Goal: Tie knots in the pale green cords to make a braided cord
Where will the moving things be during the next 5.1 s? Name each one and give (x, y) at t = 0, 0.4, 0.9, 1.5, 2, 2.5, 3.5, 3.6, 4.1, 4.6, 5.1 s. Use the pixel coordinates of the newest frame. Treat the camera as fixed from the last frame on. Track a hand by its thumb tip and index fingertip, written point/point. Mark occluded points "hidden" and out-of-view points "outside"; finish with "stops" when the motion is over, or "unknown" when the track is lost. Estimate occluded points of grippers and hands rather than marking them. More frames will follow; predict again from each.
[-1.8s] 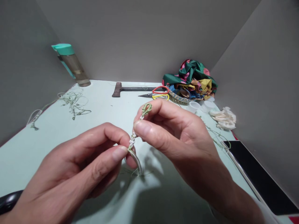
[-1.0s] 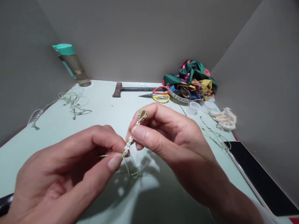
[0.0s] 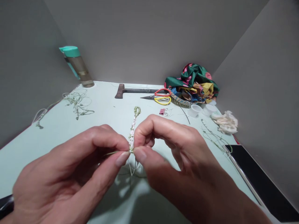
pale green braided cord with white beads: (132, 137) (130, 136) (131, 136) (131, 138) (127, 136) (123, 138) (125, 136) (125, 137) (127, 133) (124, 135) (125, 133)
left hand: (136, 150)/(125, 145) (127, 151)/(125, 155) (131, 153)/(126, 147) (129, 141)/(120, 155) (134, 147)/(126, 155) (137, 151)/(128, 158) (133, 144)/(125, 156) (131, 145)/(125, 156) (130, 138)/(124, 148) (127, 144)/(120, 153) (137, 133)/(128, 135)
right hand: (133, 154)/(145, 166) (135, 153)/(143, 166) (129, 154)/(136, 163) (132, 149)/(139, 163) (143, 151)/(144, 166) (136, 150)/(145, 173) (140, 155)/(145, 167) (134, 153)/(140, 163) (137, 148)/(141, 164) (133, 152)/(139, 168) (134, 150)/(144, 168)

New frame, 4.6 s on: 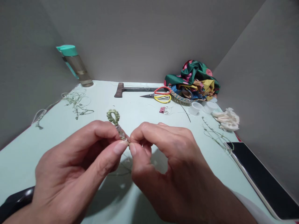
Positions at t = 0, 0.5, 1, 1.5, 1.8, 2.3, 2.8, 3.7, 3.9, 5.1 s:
pale green braided cord with white beads: (122, 133) (124, 131) (132, 134) (138, 132) (138, 129) (140, 129) (140, 131) (139, 130) (141, 128) (136, 133)
left hand: (125, 142)/(118, 151) (135, 131)/(127, 134) (135, 139)/(130, 153) (136, 144)/(131, 157) (131, 147)/(123, 160) (135, 148)/(130, 149) (133, 150)/(129, 156) (134, 142)/(134, 139) (137, 137)/(137, 133) (124, 146)/(133, 154)
right hand: (132, 150)/(138, 166) (132, 148)/(143, 166) (132, 157)/(154, 174) (122, 143)/(141, 143) (125, 139)/(141, 141) (126, 137)/(144, 141) (124, 135)/(144, 144) (128, 135)/(141, 146) (130, 133)/(143, 144) (130, 146)/(144, 151)

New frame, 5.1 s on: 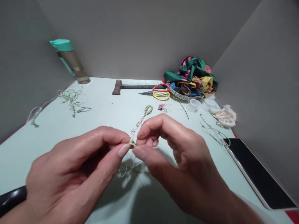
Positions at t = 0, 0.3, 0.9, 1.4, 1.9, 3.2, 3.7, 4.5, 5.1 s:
pale green braided cord with white beads: (135, 130) (136, 132) (135, 134) (134, 134) (135, 134) (150, 134) (152, 139) (151, 136) (146, 148)
left hand: (123, 143)/(131, 150) (129, 153)/(135, 154) (124, 156)/(140, 150) (124, 154)/(137, 158) (120, 158)/(136, 159) (155, 151)/(148, 135) (135, 156)/(140, 161) (135, 152)/(142, 147) (142, 154)/(141, 160)
right hand: (128, 142)/(143, 147) (136, 149)/(136, 154) (141, 149)/(132, 161) (142, 151)/(140, 169) (138, 145)/(137, 162) (140, 137)/(146, 148) (146, 138)/(160, 159) (136, 137)/(155, 154) (138, 141)/(156, 152)

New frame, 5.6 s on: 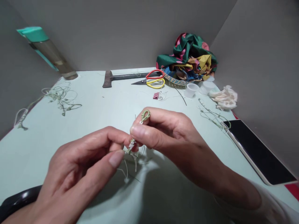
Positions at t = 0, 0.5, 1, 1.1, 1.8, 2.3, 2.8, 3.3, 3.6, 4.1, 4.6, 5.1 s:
pale green braided cord with white beads: (133, 142) (133, 140) (134, 136) (134, 136) (130, 156) (135, 164) (132, 155) (133, 152) (132, 155) (110, 129) (109, 128) (107, 122)
right hand: (127, 130)/(142, 148) (123, 125)/(140, 145) (123, 116)/(138, 146) (128, 111)/(131, 139) unknown

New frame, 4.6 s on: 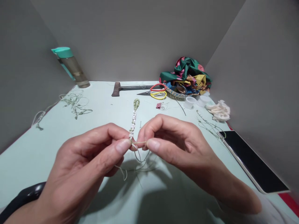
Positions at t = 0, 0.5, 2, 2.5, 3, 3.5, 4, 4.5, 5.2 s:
pale green braided cord with white beads: (133, 126) (131, 122) (132, 121) (134, 123) (139, 129) (146, 130) (143, 143) (143, 140) (142, 132)
left hand: (131, 137)/(128, 152) (130, 133)/(130, 147) (142, 133)/(132, 142) (145, 133)/(133, 151) (142, 137)/(136, 150) (147, 145)/(142, 157) (141, 150)/(130, 163) (140, 147)/(132, 160) (140, 142)/(131, 154)
right hand: (135, 142)/(147, 148) (121, 157)/(144, 153) (137, 149)/(141, 172) (152, 133)/(144, 135) (141, 140)/(142, 145) (129, 141)/(145, 140) (139, 130)/(145, 139) (140, 127)/(143, 134) (139, 121)/(143, 129)

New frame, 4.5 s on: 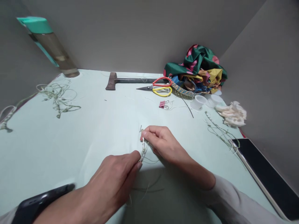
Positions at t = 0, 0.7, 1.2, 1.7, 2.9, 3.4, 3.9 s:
pale green braided cord with white beads: (143, 148) (142, 139) (143, 141) (143, 142) (138, 143) (141, 145) (144, 147)
left hand: (140, 160)/(129, 177) (140, 154)/(128, 169) (141, 157)/(123, 171) (141, 181)/(116, 194) (115, 204)/(113, 214) unknown
right hand: (140, 133)/(143, 142) (139, 125)/(143, 136) (147, 134)/(143, 136) (153, 164)/(159, 179) (152, 216)/(131, 195) outside outside/(143, 217)

